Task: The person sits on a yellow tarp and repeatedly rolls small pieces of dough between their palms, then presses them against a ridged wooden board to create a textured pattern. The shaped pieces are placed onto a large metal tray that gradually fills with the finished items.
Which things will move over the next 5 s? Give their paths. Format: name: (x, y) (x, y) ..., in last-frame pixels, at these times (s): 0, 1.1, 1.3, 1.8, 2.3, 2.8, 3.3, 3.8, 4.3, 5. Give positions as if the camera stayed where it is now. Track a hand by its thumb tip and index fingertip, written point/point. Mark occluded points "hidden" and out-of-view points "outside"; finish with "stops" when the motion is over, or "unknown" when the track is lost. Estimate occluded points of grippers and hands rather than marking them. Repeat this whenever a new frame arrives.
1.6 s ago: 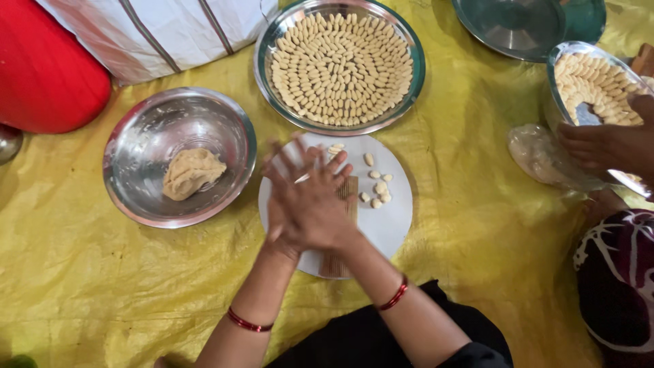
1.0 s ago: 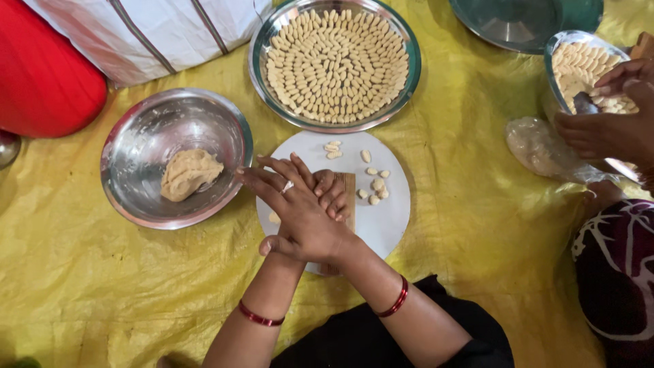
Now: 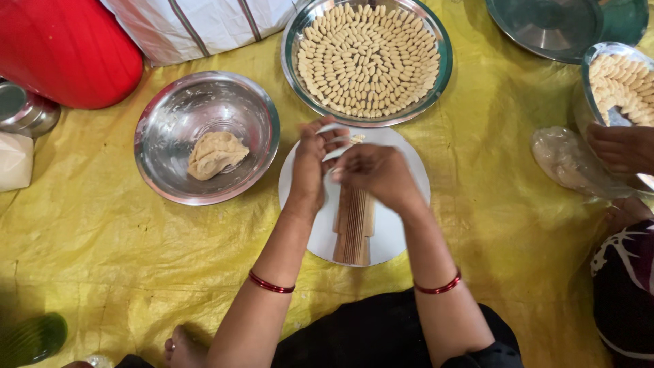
small dough piece: (336, 174) (357, 183) (360, 185) (363, 177) (364, 160) (378, 138) stops
small dough piece: hidden hidden hidden hidden hidden (403, 164) (398, 166) hidden hidden (344, 190)
left hand: (305, 122)/(333, 119) (360, 218)/(354, 186) (354, 210)/(341, 171) (356, 220)/(333, 170) (354, 219)/(333, 170) (353, 206)/(336, 170) (364, 139)/(379, 138) (360, 139)/(392, 128) (335, 141)/(371, 116) (309, 132)/(372, 127)
right hand: (338, 176)/(341, 165) (361, 192)/(362, 165) (360, 193)/(365, 165) (364, 169)/(370, 156) (382, 161)/(386, 137) (402, 174)/(411, 166) (399, 169)/(404, 162) (341, 158)/(341, 115) (304, 194)/(308, 134) (349, 161)/(345, 135)

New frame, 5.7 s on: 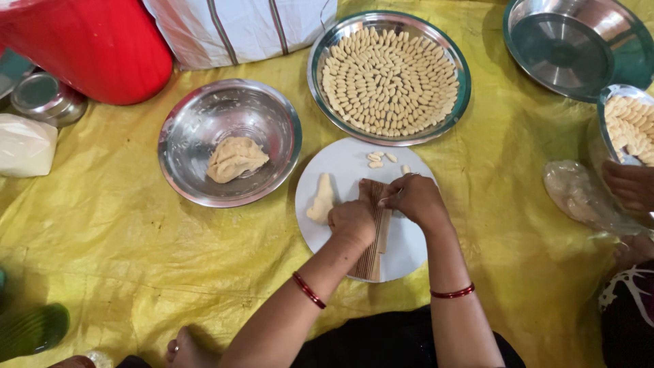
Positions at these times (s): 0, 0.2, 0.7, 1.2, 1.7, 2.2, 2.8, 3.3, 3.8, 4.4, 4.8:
small dough piece: (382, 202) (381, 199) (377, 193) (381, 180) (390, 168) (398, 175) stops
small dough piece: hidden hidden hidden hidden hidden (418, 193) (355, 191) hidden hidden hidden (342, 199)
left hand: (364, 215)/(357, 179) (369, 222)/(356, 177) (367, 216)/(355, 174) (365, 226)/(354, 176) (366, 222)/(356, 176) (368, 221)/(354, 179) (352, 157)/(376, 152) (336, 159)/(346, 140) (344, 162)/(341, 138) (337, 159)/(358, 196) (315, 148)/(370, 148)
right hand: (383, 208)/(389, 198) (376, 207)/(386, 199) (376, 198)/(394, 167) (389, 174)/(410, 157) (404, 170)/(398, 161) (414, 198)/(428, 193) (378, 188)/(379, 169) (330, 200)/(345, 141) (320, 214)/(331, 144) (311, 225)/(315, 156) (355, 197)/(351, 177)

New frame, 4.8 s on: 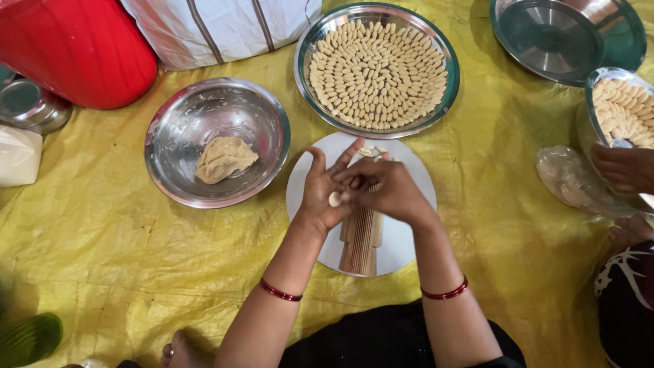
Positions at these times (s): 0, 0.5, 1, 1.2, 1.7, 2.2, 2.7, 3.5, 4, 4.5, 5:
small dough piece: (335, 198) (384, 180) (370, 201) (372, 195) (377, 178) (383, 161) stops
small dough piece: (408, 198) (408, 198) (408, 198) (408, 198) (408, 198) (408, 198) (402, 191) (399, 185) (413, 182) (413, 178) (426, 179)
left hand: (306, 148)/(361, 145) (353, 205)/(349, 179) (362, 222)/(347, 178) (363, 220)/(347, 176) (362, 222)/(348, 178) (359, 224)/(346, 183) (385, 190)/(385, 182) (399, 194)/(404, 178) (398, 187)/(401, 174) (407, 179)/(406, 171) (399, 185)/(404, 176)
right hand: (347, 196)/(343, 176) (379, 186)/(385, 176) (368, 209)/(377, 193) (370, 202)/(383, 175) (376, 184)/(389, 166) (412, 214)/(414, 191) (404, 198)/(408, 191) (405, 185)/(408, 187) (417, 181)/(418, 179) (416, 179)/(413, 174) (437, 182)/(431, 176)

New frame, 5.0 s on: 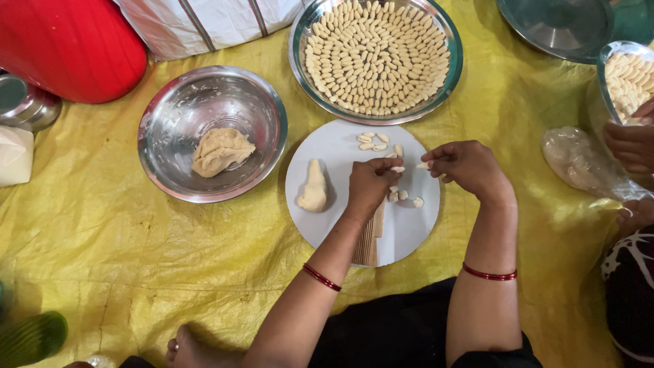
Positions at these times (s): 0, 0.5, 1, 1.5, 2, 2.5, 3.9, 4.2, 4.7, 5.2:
small dough piece: (423, 165) hidden hidden hidden hidden (345, 185) (367, 180) (373, 156) (373, 156) hidden
small dough piece: hidden hidden (397, 181) (397, 181) (397, 181) hidden hidden hidden (392, 182) (369, 175)
left hand: (396, 170)/(401, 161) (368, 138)/(411, 134) (329, 152)/(368, 126) (352, 165)/(393, 150) (326, 145)/(383, 150) (302, 125)/(353, 116) (356, 198)/(348, 162) (354, 207)/(347, 163) (358, 197)/(358, 186) (343, 152)/(369, 144)
right hand: (434, 166)/(428, 161) (354, 178)/(357, 137) (303, 185)/(308, 125) (304, 203)/(310, 136) (337, 181)/(328, 139) (346, 195)/(346, 175) (366, 184)/(379, 154) (397, 182)/(408, 164) (391, 189)/(391, 174) (376, 187)/(374, 174)

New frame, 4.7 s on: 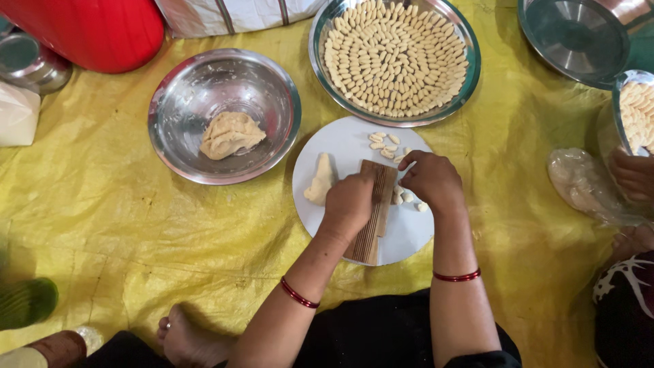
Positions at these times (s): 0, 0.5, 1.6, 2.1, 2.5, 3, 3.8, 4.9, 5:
small dough piece: (405, 182) (385, 172) hidden hidden hidden hidden (378, 160) (381, 173) (381, 174)
left hand: (370, 193)/(370, 183) (361, 147)/(386, 142) (376, 141)/(407, 122) (366, 144)/(422, 141) (365, 140)/(421, 145) (347, 135)/(376, 157) (354, 133)/(369, 135) (367, 190)/(369, 154) (366, 191)/(369, 154)
right hand: (402, 188)/(403, 174) (390, 184)/(389, 171) (363, 180)/(362, 122) (322, 190)/(333, 122) (320, 211)/(322, 134) (312, 221)/(309, 144) (381, 174)/(386, 164) (379, 177)/(397, 152) (377, 172)/(397, 151)

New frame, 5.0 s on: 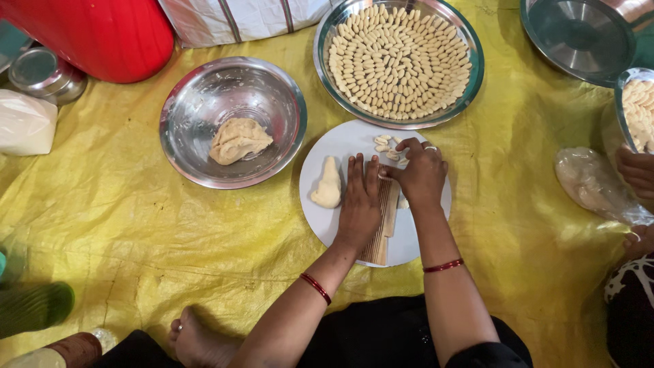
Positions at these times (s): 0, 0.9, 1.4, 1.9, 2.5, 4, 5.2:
small dough piece: (384, 177) (393, 160) hidden hidden hidden hidden hidden
small dough piece: hidden (419, 181) hidden hidden hidden (382, 189) hidden
left hand: (370, 194)/(371, 157) (369, 196)/(372, 160) (370, 145)/(408, 138) (376, 163)/(387, 112) (353, 148)/(387, 177) (371, 216)/(364, 178) (178, 332)/(153, 292)
right hand: (381, 175)/(400, 153) (416, 185)/(429, 179) (359, 165)/(371, 132) (336, 212)/(335, 132) (335, 222)/(313, 147) (380, 200)/(387, 178) (423, 145)/(437, 129)

